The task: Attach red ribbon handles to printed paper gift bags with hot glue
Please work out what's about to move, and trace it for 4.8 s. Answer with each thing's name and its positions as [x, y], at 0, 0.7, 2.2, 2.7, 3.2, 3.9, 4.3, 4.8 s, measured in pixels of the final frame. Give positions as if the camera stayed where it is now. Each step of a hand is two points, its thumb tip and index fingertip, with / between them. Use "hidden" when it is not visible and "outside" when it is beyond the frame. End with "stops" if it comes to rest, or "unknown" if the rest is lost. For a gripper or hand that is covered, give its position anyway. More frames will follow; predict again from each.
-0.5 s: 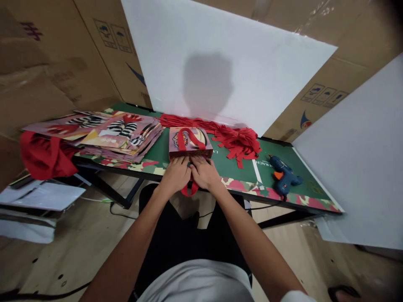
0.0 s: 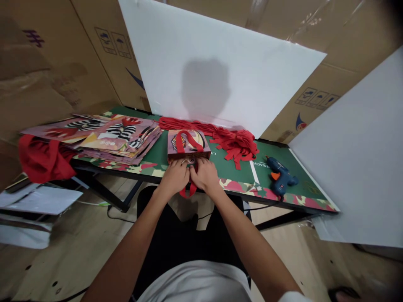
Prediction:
left hand: [186, 168]/[189, 162] [187, 171]/[186, 163] [191, 173]/[186, 161] [172, 164]/[171, 157] [173, 149]/[168, 144] [181, 151]/[177, 150] [181, 151]/[181, 149] [182, 150]/[182, 145]
right hand: [192, 166]/[195, 161] [190, 167]/[195, 163] [194, 169]/[190, 159] [218, 156]/[213, 149] [199, 150]/[199, 140] [190, 195]/[197, 207] [185, 147]/[185, 150] [184, 150]/[185, 153]

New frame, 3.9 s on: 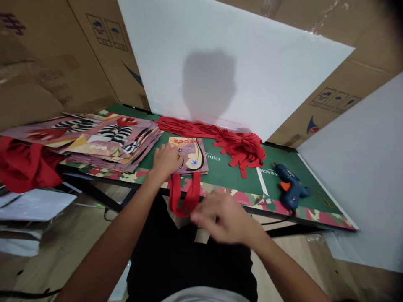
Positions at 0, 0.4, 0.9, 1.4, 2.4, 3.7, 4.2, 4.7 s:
printed gift bag with red handles: [188, 156] [185, 155] [185, 153] [185, 153] [186, 153] [254, 269] [272, 288] outside
left hand: [182, 156]/[177, 154] [182, 156]/[182, 153] [182, 154]/[183, 149] [178, 155]/[182, 152] [177, 153]/[181, 151] [191, 286]/[175, 222] unknown
right hand: [191, 217]/[199, 230] [187, 151]/[186, 154] [185, 154]/[187, 158] [182, 154]/[187, 157] [195, 145]/[193, 152] [282, 294]/[297, 251] outside/[282, 248] [304, 267]/[294, 264]

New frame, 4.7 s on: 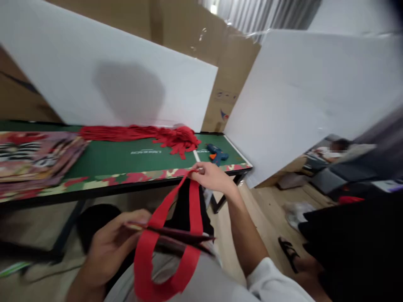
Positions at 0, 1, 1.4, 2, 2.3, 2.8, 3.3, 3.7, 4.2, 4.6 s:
printed gift bag with red handles: [173, 237] [161, 236] [160, 243] [165, 242] [166, 236] [165, 239] [162, 235] [164, 237] stops
right hand: [193, 181]/[192, 184] [191, 230]/[198, 221] [190, 236]/[199, 226] [186, 240]/[190, 222] [181, 243]/[194, 213] [181, 210]/[177, 192] [191, 225]/[185, 224] [184, 219]/[178, 217] [181, 218]/[180, 220] [193, 220]/[182, 216]

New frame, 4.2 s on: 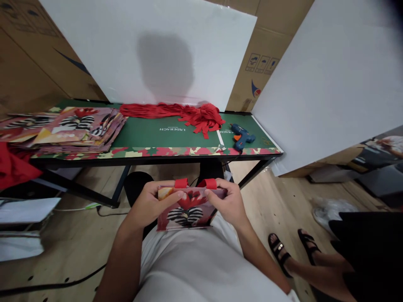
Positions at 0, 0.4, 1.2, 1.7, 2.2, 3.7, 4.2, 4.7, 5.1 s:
printed gift bag with red handles: [188, 207] [189, 207] [192, 203] [190, 204] [184, 203] [185, 192] [183, 208] [189, 212] [195, 211]
left hand: [186, 193]/[186, 190] [185, 192]/[184, 188] [183, 203]/[188, 185] [184, 200]/[186, 180] [181, 191]/[179, 172] [175, 184]/[170, 171] [169, 216]/[158, 192] [163, 218]/[158, 201] [173, 226]/[168, 202]
right hand: [204, 191]/[203, 193] [215, 194]/[205, 189] [212, 200]/[208, 188] [220, 201]/[209, 197] [212, 207]/[202, 195] [202, 223]/[195, 226] [218, 204]/[216, 203] [233, 213]/[228, 209] [233, 214]/[229, 204]

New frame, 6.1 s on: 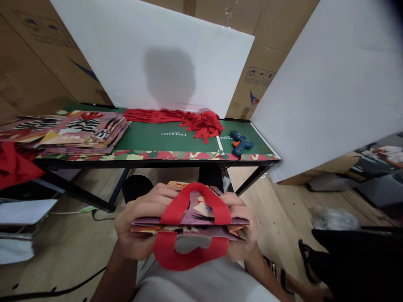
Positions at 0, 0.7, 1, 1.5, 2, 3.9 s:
printed gift bag with red handles: [191, 223] [196, 225] [196, 223] [197, 222] [201, 221] [169, 161]
left hand: [172, 236]/[174, 217] [179, 232]/[182, 227] [180, 233]/[181, 227] [182, 231]/[186, 225] [178, 233]/[189, 237] [150, 137]/[153, 135]
right hand: [218, 232]/[223, 218] [220, 220]/[212, 225] [217, 221]/[213, 223] [217, 219]/[212, 221] [222, 233]/[218, 236] [200, 178]/[204, 159]

